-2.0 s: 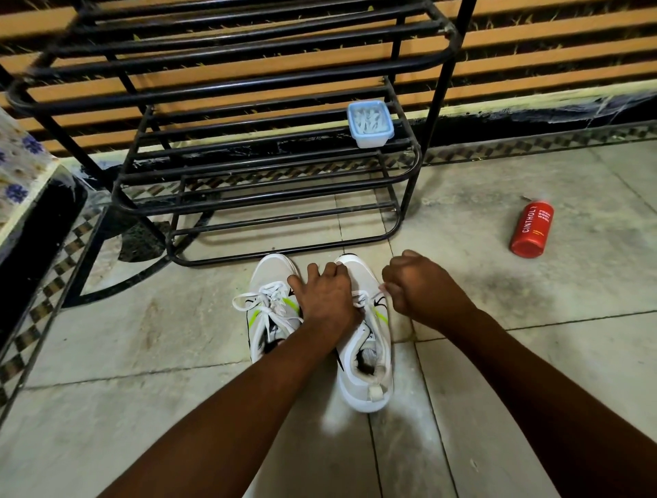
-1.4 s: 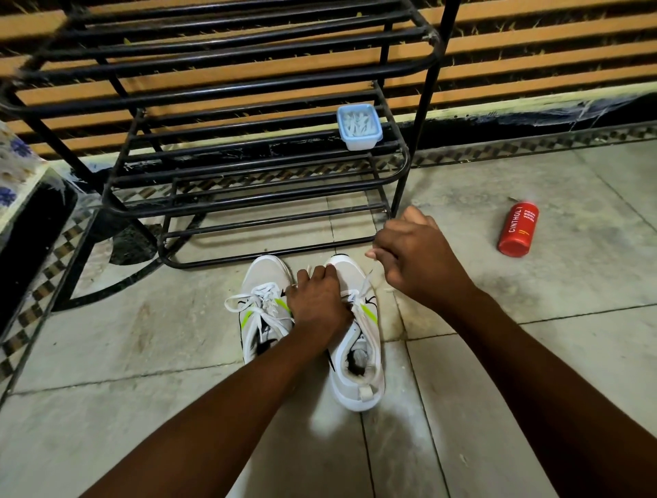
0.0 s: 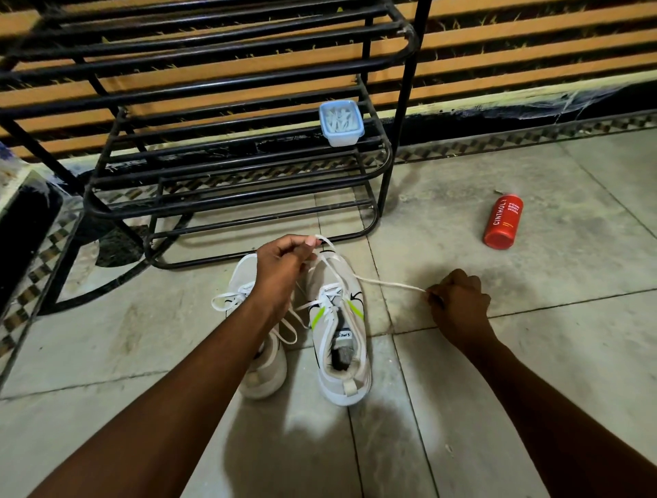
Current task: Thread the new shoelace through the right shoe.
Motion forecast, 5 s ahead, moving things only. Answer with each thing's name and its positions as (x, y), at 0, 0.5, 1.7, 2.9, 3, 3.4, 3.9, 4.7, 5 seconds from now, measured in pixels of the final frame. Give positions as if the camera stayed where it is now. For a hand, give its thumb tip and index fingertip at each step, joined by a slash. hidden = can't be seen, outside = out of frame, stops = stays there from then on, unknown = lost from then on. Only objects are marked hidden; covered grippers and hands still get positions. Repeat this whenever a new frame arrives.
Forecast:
white shoelace: (349, 273) (356, 274) (310, 283) (311, 284) (310, 283) (313, 284) (311, 284) (310, 284) (326, 288)
left hand: (312, 242)/(319, 243) (334, 301)/(338, 288) (316, 320)/(320, 310) (316, 324)/(318, 313) (317, 322)/(323, 317) (315, 318)/(318, 310) (316, 308)/(320, 316) (276, 255)/(281, 250) (307, 296)/(311, 292)
right hand: (431, 298)/(430, 297) (381, 281)/(383, 287) (331, 298)/(327, 303) (328, 306)/(325, 304) (328, 309)/(329, 310) (330, 302)/(330, 292) (333, 301)/(338, 292) (345, 337)/(346, 318) (343, 338)/(345, 319)

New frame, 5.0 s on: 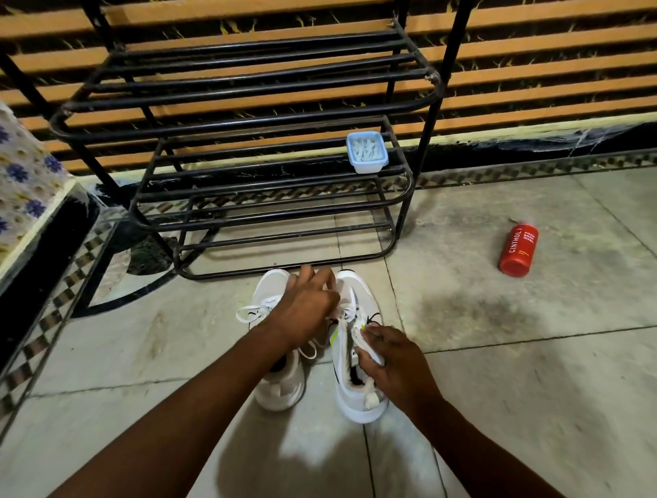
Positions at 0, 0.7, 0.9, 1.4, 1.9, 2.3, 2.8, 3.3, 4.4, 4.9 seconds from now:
white shoelace: (346, 306) (340, 308) (335, 315) (347, 313) (335, 301) (325, 247) (302, 271) (344, 265) (351, 297) (352, 298)
left hand: (328, 313)/(331, 309) (333, 288)/(330, 296) (328, 277)/(324, 286) (328, 328)/(340, 315) (330, 267)/(335, 268) (308, 238)/(313, 234) (236, 296)/(237, 299) (292, 289)/(290, 294) (359, 316)/(355, 320) (352, 314)/(352, 323)
right hand: (362, 355)/(363, 337) (359, 355)/(361, 338) (360, 354)/(362, 338) (360, 351)/(364, 333) (357, 334)/(365, 316) (340, 257)/(338, 253) (365, 254)/(366, 258) (372, 272)/(370, 271) (381, 339)/(373, 321) (379, 339)/(373, 321)

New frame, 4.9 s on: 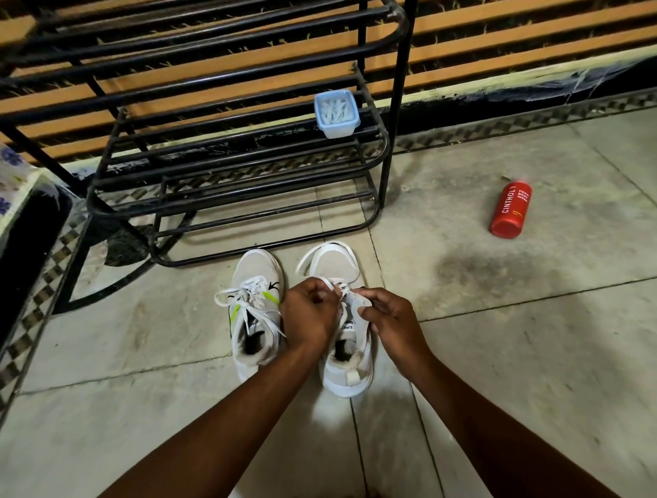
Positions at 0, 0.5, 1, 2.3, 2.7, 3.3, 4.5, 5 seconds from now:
white shoelace: (331, 273) (329, 277) (328, 279) (355, 277) (359, 281) (363, 269) (350, 286) (367, 264)
left hand: (333, 289)/(332, 299) (335, 293)/(342, 300) (335, 299)/(343, 304) (338, 301)/(333, 283) (339, 300)/(336, 251) (337, 299)/(330, 284) (336, 298)/(333, 275) (358, 277)/(353, 248)
right hand: (361, 313)/(355, 295) (361, 312)/(353, 297) (365, 312)/(353, 298) (380, 263)/(377, 262) (396, 250)/(386, 241) (379, 245)/(386, 256) (361, 272)/(364, 278) (375, 243)/(375, 244)

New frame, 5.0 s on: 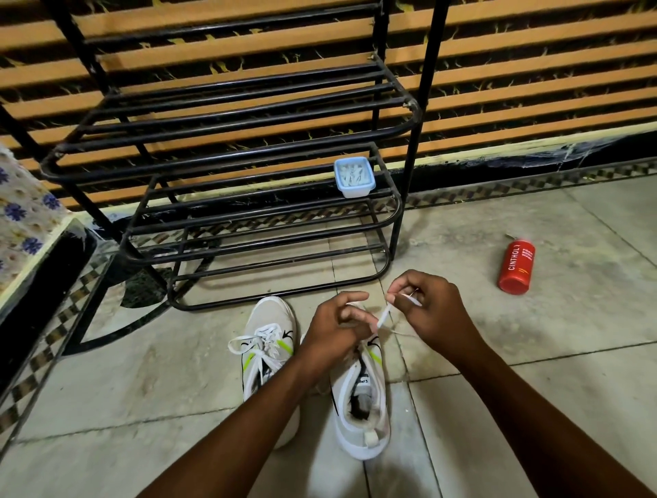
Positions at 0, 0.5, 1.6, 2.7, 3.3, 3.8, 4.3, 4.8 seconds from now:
white shoelace: (383, 316) (389, 294) (375, 319) (348, 335) (346, 340) (342, 343) stops
left hand: (373, 329)/(369, 300) (374, 298)/(379, 309) (344, 320)/(347, 304) (336, 367)/(335, 364) (333, 369)/(335, 364) (338, 363)/(339, 360) (333, 353)/(342, 358) (307, 346)/(311, 337)
right hand: (390, 297)/(391, 298) (407, 294)/(406, 295) (404, 339)/(407, 347) (349, 344)/(355, 345) (347, 348)/(355, 350) (347, 354)/(351, 352) (346, 352)/(353, 349) (365, 378)/(364, 357)

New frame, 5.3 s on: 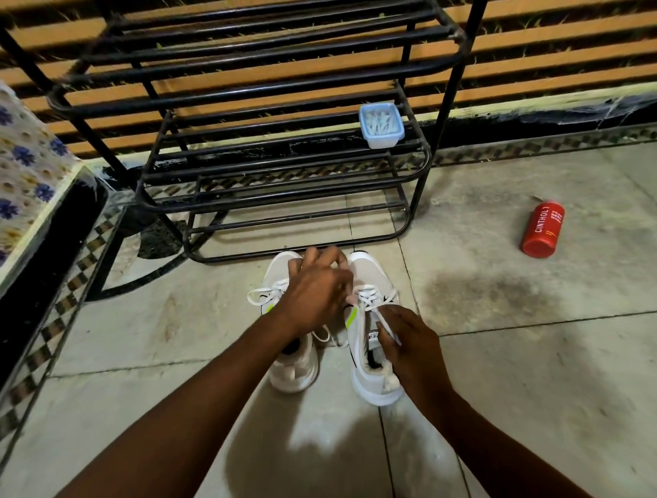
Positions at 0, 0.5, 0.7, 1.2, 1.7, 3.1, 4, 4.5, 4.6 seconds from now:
white shoelace: (363, 298) (361, 298) (354, 296) (361, 299) (359, 295) (357, 261) (373, 286) stops
left hand: (354, 294)/(348, 293) (355, 293)/(345, 294) (354, 268)/(344, 275) (346, 303)/(357, 291) (358, 269)/(360, 274) (321, 279)/(318, 283) (379, 302)/(377, 309) (386, 305)/(383, 308) (384, 306)/(383, 310)
right hand: (386, 330)/(381, 311) (388, 326)/(382, 309) (388, 325)/(381, 311) (389, 323)/(381, 308) (386, 303)/(383, 306) (391, 272)/(399, 260) (395, 317)/(401, 301) stops

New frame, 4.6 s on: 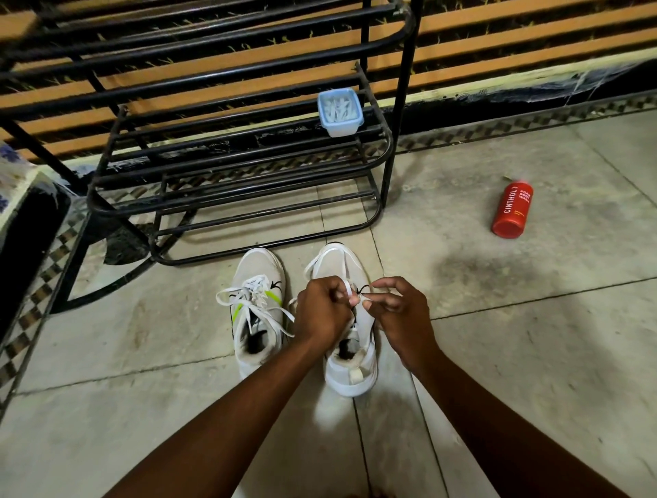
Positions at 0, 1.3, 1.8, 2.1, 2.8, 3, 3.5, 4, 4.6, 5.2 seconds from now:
white shoelace: (344, 277) (350, 283) (350, 288) (358, 295) (351, 287) (355, 279) (369, 240) (364, 248) (361, 272) (340, 278)
left hand: (353, 297)/(351, 302) (357, 320)/(328, 300) (356, 318)/(327, 301) (356, 318)/(327, 305) (355, 320)/(329, 300) (354, 315)/(332, 300) (355, 240)/(362, 242) (332, 233)/(340, 232) (337, 327)/(332, 310) (328, 320)/(325, 317)
right hand: (365, 303)/(372, 292) (384, 270)/(384, 270) (378, 280)/(381, 290) (380, 260)/(384, 278) (383, 276)/(375, 279) (372, 267)/(364, 270) (395, 241)/(386, 245) (413, 295)/(416, 306) (357, 291)/(353, 287) (339, 302)/(342, 306)

